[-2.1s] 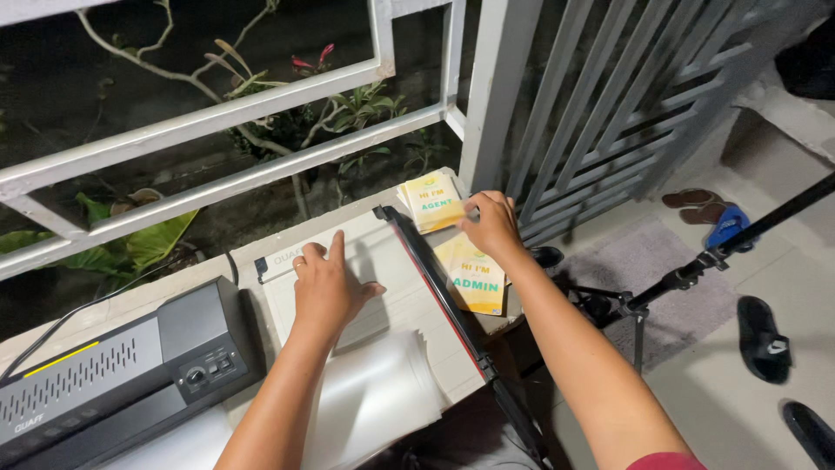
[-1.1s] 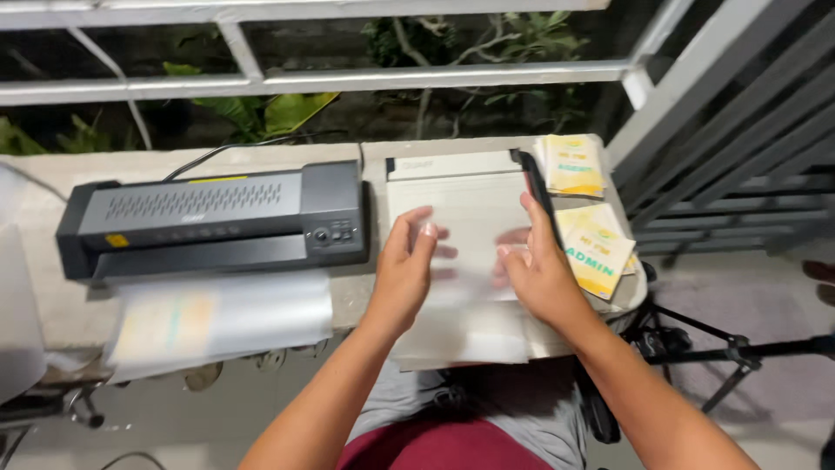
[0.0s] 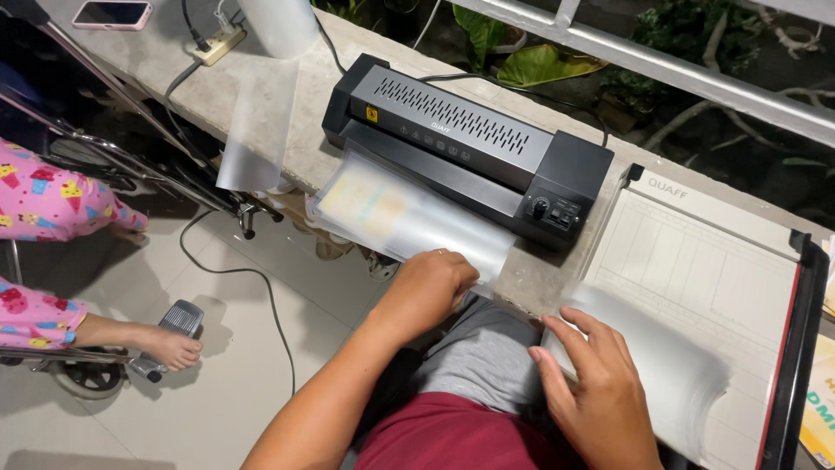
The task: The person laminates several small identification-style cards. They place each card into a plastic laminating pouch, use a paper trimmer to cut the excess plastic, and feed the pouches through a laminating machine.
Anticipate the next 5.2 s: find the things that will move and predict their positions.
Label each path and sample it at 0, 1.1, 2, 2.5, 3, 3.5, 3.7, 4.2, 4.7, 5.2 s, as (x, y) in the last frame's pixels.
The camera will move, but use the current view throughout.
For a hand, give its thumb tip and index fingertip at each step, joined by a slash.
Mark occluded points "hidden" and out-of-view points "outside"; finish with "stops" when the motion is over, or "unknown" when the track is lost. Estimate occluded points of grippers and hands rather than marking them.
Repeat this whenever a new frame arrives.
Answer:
black paper trimmer blade arm: (796, 379) (796, 379) (796, 379) (800, 436) outside outside stops
translucent laminating pouch: (417, 228) (459, 246) (665, 336) (641, 311) (644, 314) (681, 308) (721, 313) (734, 308) (729, 308) (723, 312)
left hand: (461, 289)/(466, 289) (521, 309)/(537, 303) (756, 293)/(753, 306) (708, 271)/(699, 287) (702, 269)/(694, 289) (742, 264)/(732, 277) (768, 272)/(758, 277) (777, 312)/(780, 286) (780, 309)/(786, 278) (782, 306)/(790, 279)
right hand: (538, 353)/(546, 316) (573, 292)/(590, 256) outside outside outside outside outside outside (808, 350)/outside (784, 344)/(811, 330)

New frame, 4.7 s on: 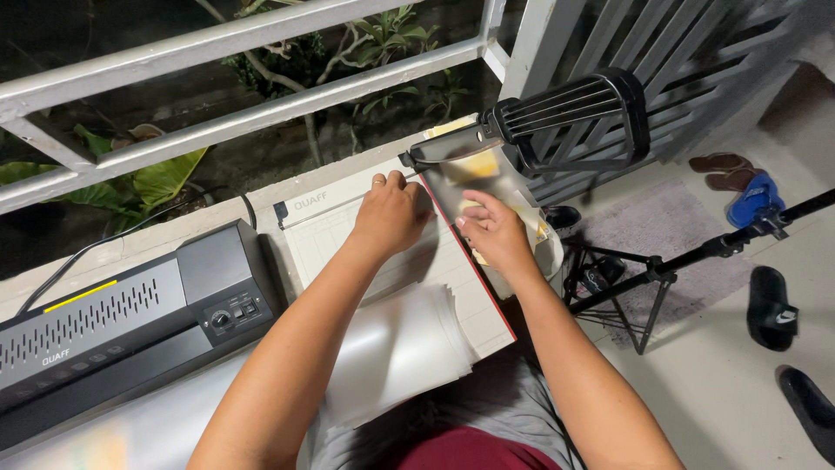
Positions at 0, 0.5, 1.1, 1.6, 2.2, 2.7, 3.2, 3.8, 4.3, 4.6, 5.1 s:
black paper trimmer blade arm: (522, 120) (522, 120) (522, 120) (522, 120) (522, 120) (518, 127) (529, 242) (505, 302) (481, 272) stops
translucent laminating pouch: (437, 215) (438, 220) (435, 220) (433, 219) (435, 216) (435, 217) (434, 209) (433, 219) (440, 214) (478, 189) (486, 171)
left hand: (425, 216)/(413, 193) (421, 217)/(412, 195) (434, 225)/(412, 197) (438, 226)/(412, 192) (438, 226)/(413, 191) (446, 225)/(413, 195) (433, 224)/(414, 194) (433, 225)/(414, 194) (441, 225)/(420, 189) (411, 236)/(378, 178) (367, 204)/(368, 176)
right hand: (459, 224)/(467, 193) (453, 229)/(455, 206) (452, 230)/(455, 208) (452, 230)/(455, 209) (456, 232)/(458, 206) (706, 109)/(545, 60) (580, 227)/(522, 236) (533, 359)/(529, 359) (510, 193)/(515, 175) (483, 195)/(499, 161) (533, 149)/(535, 145)

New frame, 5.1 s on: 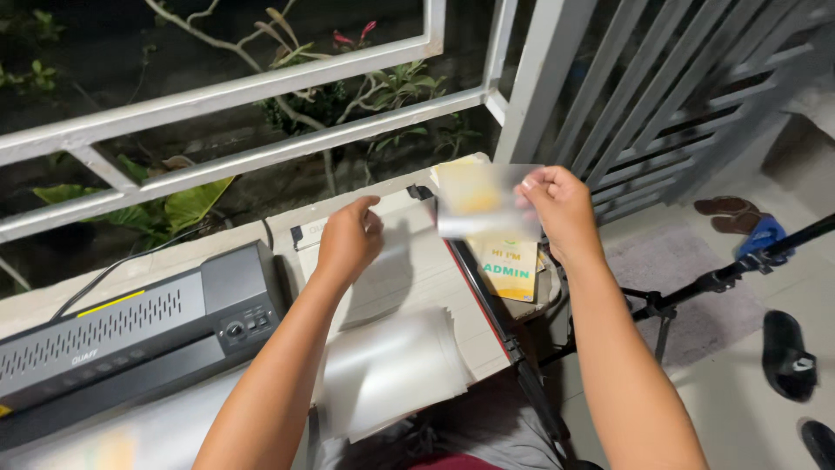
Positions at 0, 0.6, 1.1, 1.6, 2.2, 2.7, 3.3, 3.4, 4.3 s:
translucent laminating pouch: (485, 202) (416, 257) (392, 351) (372, 370) (387, 375) stops
translucent laminating pouch: hidden (153, 452) (153, 452) (153, 452) (154, 450) (153, 448) (178, 443) (181, 445) (250, 380)
left hand: (376, 230)/(379, 204) (324, 205)/(374, 216) (343, 339)/(345, 322) (221, 407)/(219, 397) outside/(225, 445) (210, 465)/(211, 463) outside outside/(181, 464) (241, 456)/(191, 416)
right hand: (527, 183)/(529, 180) (442, 222)/(446, 212) (407, 328)/(394, 308) (384, 378)/(372, 345) (289, 440)/(279, 424) (281, 441)/(271, 427) (250, 439)/(248, 440) (244, 435)/(240, 432) (327, 338)/(322, 327)

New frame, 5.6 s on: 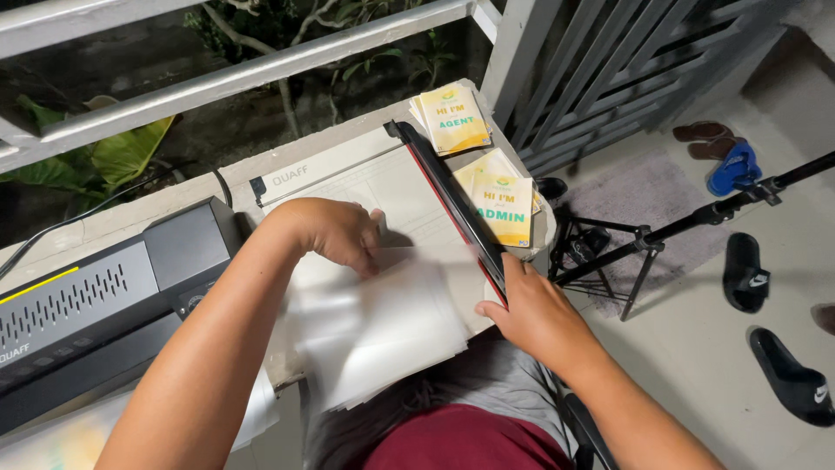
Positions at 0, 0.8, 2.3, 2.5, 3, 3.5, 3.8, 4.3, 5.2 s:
black paper trimmer blade arm: (485, 251) (531, 178) stops
translucent laminating pouch: (346, 281) (339, 275) (371, 260) (391, 240) (424, 190) (428, 181) (428, 182) (428, 184) (419, 199)
left hand: (370, 275)/(370, 263) (361, 269)/(360, 261) (358, 242)/(362, 234) (384, 227)/(377, 218) (391, 215)/(388, 189) (407, 205)/(389, 178) (411, 198)/(392, 176) (420, 193)/(398, 171) (407, 208)/(388, 176)
right hand: (482, 306)/(500, 264) (569, 201)/(540, 178) (481, 212)/(464, 185) (474, 224)/(469, 225) (510, 153)/(519, 121) (493, 147)/(538, 111) (492, 154)/(517, 109) (497, 144)/(505, 123) (435, 195)/(402, 169)

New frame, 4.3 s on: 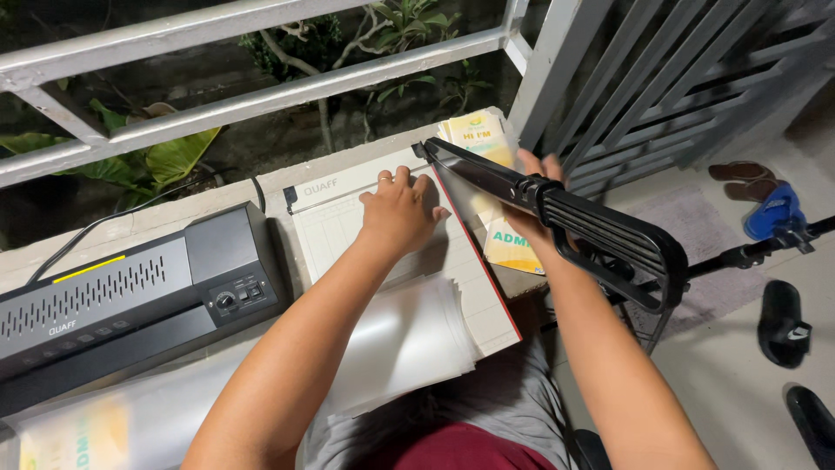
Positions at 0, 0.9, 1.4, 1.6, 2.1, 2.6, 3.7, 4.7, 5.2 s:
black paper trimmer blade arm: (548, 201) (548, 201) (548, 201) (548, 201) (548, 201) (548, 201) (548, 201) (534, 266) (520, 278)
translucent laminating pouch: (450, 202) (442, 217) (440, 220) (441, 221) (441, 216) (443, 213) (444, 213) (450, 215) (448, 218)
left hand: (442, 211)/(423, 188) (429, 224)/(413, 192) (434, 235)/(412, 200) (432, 234)/(413, 200) (428, 213)/(418, 190) (434, 218)/(418, 191) (436, 218)/(420, 186) (446, 217)/(422, 183) (448, 215)/(424, 183)
right hand: (521, 169)/(531, 149) (456, 213)/(427, 186) (456, 215)/(426, 186) (457, 216)/(425, 185) (456, 211)/(428, 183) (459, 207)/(428, 183) (552, 154)/(524, 132) (567, 252)/(534, 311) (472, 315)/(503, 341)

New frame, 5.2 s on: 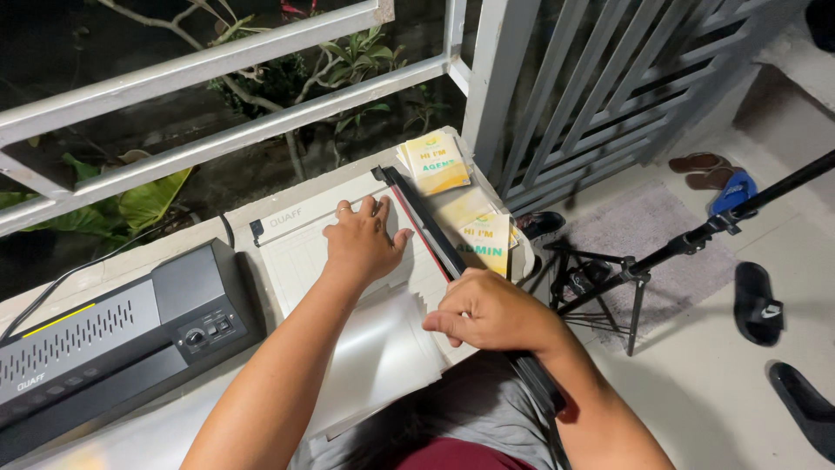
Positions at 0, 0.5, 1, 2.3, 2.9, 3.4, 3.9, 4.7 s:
black paper trimmer blade arm: (470, 285) (462, 286) (447, 272) (447, 272) (444, 279) (443, 281) (485, 201) (325, 240)
translucent laminating pouch: (407, 235) (406, 232) (443, 192) (332, 358) (341, 360) (341, 364) (342, 364) (314, 391)
left hand: (406, 233)/(382, 204) (404, 233)/(381, 203) (366, 246)/(330, 197) (286, 329)/(289, 313) (422, 350)/(412, 304) (428, 346)/(421, 304) (427, 342)/(419, 302) (187, 469)/(179, 450)
right hand: (420, 324)/(454, 346) (447, 304)/(454, 323) (457, 190)/(471, 159) (362, 307)/(350, 299) (439, 323)/(449, 267) (414, 307)/(439, 253) (561, 191)/(499, 169) (231, 452)/(221, 424)

